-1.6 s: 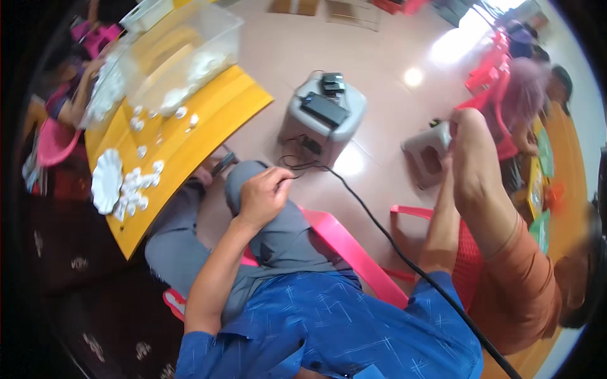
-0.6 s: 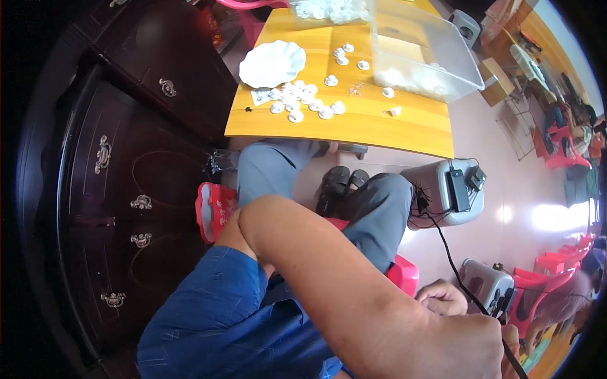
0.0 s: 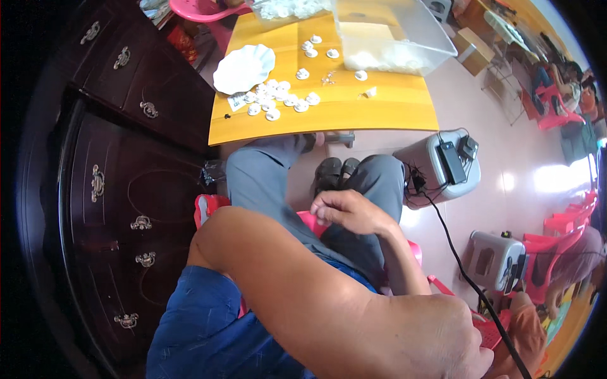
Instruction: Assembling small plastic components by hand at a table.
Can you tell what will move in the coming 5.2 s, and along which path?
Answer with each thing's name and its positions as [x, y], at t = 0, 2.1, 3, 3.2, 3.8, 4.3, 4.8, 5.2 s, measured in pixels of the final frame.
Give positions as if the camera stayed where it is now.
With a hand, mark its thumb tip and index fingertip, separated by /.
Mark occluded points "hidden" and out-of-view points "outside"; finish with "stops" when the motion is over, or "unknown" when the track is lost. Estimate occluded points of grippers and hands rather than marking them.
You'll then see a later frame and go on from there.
white round plastic socket: [371, 92] hidden [371, 155] [374, 157] [355, 159] [337, 157] [348, 163] [356, 159]
left hand: outside/[484, 378] [384, 156]/[389, 151] [357, 95]/[357, 92] [355, 100]/[354, 97] [339, 148]/[343, 144] [427, 284]/[438, 281] [335, 167]/[336, 163] [344, 165]/[348, 164]
right hand: [321, 212]/[319, 213] [393, 147]/[374, 140] [370, 155]/[371, 143] [372, 153]/[375, 142] [354, 162]/[349, 150] [340, 158]/[341, 152] [345, 167]/[340, 149] [354, 162]/[352, 146]

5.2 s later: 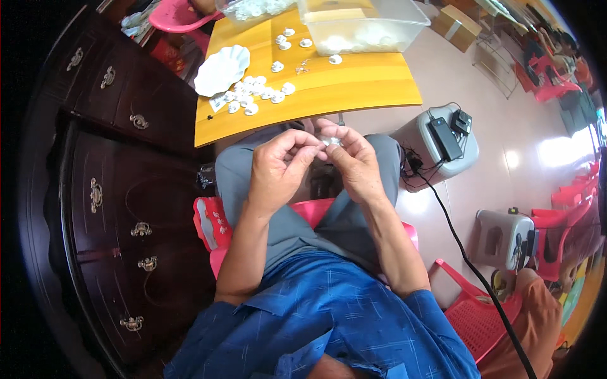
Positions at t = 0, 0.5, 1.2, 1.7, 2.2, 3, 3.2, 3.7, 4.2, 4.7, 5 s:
white round plastic socket: [331, 142] [316, 142] [315, 144] [318, 136] [323, 91] [321, 82] [320, 85] [325, 84] [331, 83] [339, 82] [339, 82]
white round plastic socket: hidden hidden hidden hidden [561, 253] [561, 253] [561, 253] [561, 205] [547, 136] [463, 138] [459, 140]
left hand: [314, 148]/[318, 146] [312, 138]/[310, 134] [307, 138]/[306, 134] [316, 126]/[318, 123] [327, 82]/[327, 81] [327, 82]/[327, 77] [327, 83]/[330, 77] [332, 82]/[335, 74] [352, 82]/[355, 74] [428, 133]/[431, 121] [443, 141]/[445, 131]
right hand: [328, 145]/[323, 129] [319, 140]/[308, 132] [314, 148]/[314, 132] [326, 134]/[343, 108] [342, 231]/[340, 225] [556, 200]/[559, 195] [564, 201]/[566, 198] [553, 210]/[548, 213] [545, 142]/[536, 128] [468, 146]/[454, 133] [464, 147]/[449, 136]

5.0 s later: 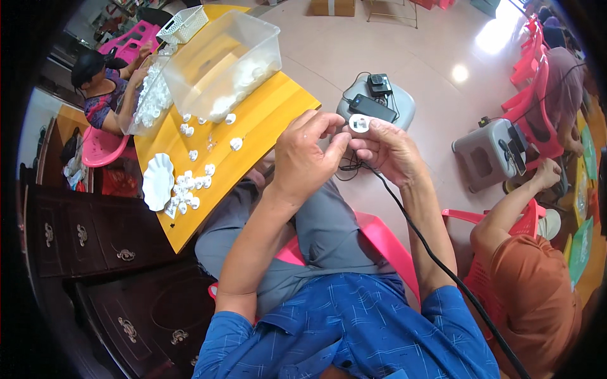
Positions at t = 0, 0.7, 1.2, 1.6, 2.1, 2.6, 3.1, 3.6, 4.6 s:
white round plastic socket: [358, 123] [353, 127] [352, 128] [352, 131] [347, 136] [345, 138] [340, 138] [337, 138] [341, 136]
left hand: [343, 135]/[339, 125] [349, 137]/[345, 121] [355, 138]/[347, 121] [354, 141]/[344, 125] [331, 132]/[333, 129] [331, 134]/[334, 132] [333, 142]/[331, 131] [333, 146]/[331, 133] [341, 144]/[337, 131]
right hand: [373, 121]/[356, 120] [366, 121]/[348, 121] [366, 125]/[349, 124] [367, 130]/[350, 129] [360, 134]/[343, 132] [359, 135]/[341, 134] [353, 135]/[339, 134] [350, 133]/[339, 134] [355, 132]/[346, 136]

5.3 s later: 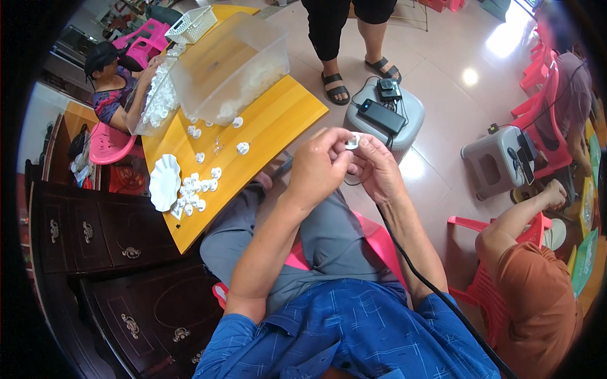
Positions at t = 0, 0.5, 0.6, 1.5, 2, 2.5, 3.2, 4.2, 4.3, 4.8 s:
white round plastic socket: [351, 141] [348, 141] [350, 142] [356, 144] [358, 149] [369, 152] [373, 140] [366, 156] [366, 157] [358, 144]
left hand: [347, 154]/[347, 140] [360, 173]/[352, 148] [360, 174]/[352, 148] [339, 155]/[335, 134] [349, 157]/[350, 144] [359, 157]/[357, 150] [189, 119]/[191, 119] [213, 58]/[218, 61] [213, 57]/[218, 60] [197, 87]/[194, 87]
right hand: [364, 138]/[351, 138] [360, 144]/[350, 138] [361, 145]/[352, 138] [365, 146]/[358, 137] [361, 152]/[361, 146] [375, 152]/[371, 147] [380, 140]/[372, 132] [370, 155]/[364, 147] [370, 156]/[365, 149] [363, 145]/[358, 138]

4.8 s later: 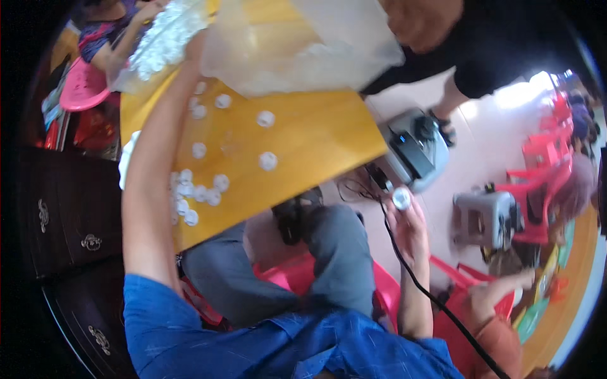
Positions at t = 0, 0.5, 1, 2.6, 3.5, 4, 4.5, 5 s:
white round plastic socket: [402, 198] [406, 197] [403, 199] [395, 203] [394, 201] [393, 203] [392, 204] [349, 202]
thin metal tool: hidden hidden [408, 216] [400, 221] [393, 222] [391, 221] [386, 226] [328, 227]
left hand: [217, 44]/[211, 43] [291, 219]/[303, 202] [385, 233]/[396, 220] [376, 232]/[389, 221] [371, 242]/[383, 226] [367, 243]/[379, 227] [359, 247]/[375, 231] [304, 248]/[318, 230]
right hand: [410, 205]/[400, 188] [422, 207]/[406, 186] [418, 208]/[403, 187] [410, 211]/[399, 190] [410, 209]/[397, 190] [408, 210]/[395, 192] [406, 215]/[396, 193] [366, 212]/[354, 185]

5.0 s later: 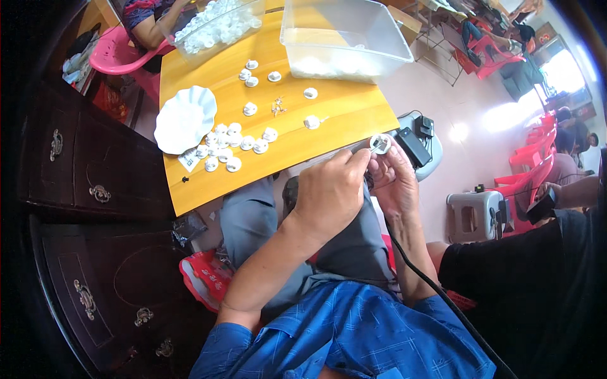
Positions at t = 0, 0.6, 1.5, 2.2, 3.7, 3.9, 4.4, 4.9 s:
white round plastic socket: [380, 144] [376, 141] [536, 234] [539, 271] [534, 260] [534, 260] hidden hidden
thin metal tool: [373, 149] [369, 144] [342, 189] [323, 195] [328, 200] [328, 201] hidden hidden
left hand: [353, 169]/[365, 152] [350, 162]/[361, 147] [326, 193]/[336, 187] [314, 197]/[321, 191] [315, 203]/[323, 197] [316, 205]/[325, 198] [338, 209]/[347, 201] [266, 139]/[279, 115]
right hand: [394, 149]/[383, 133] [389, 146]/[376, 135] [539, 230]/[537, 226] [544, 270]/[542, 264] [536, 263]/[539, 258] [536, 263]/[539, 258] [515, 246]/[517, 239] [479, 207]/[478, 208]

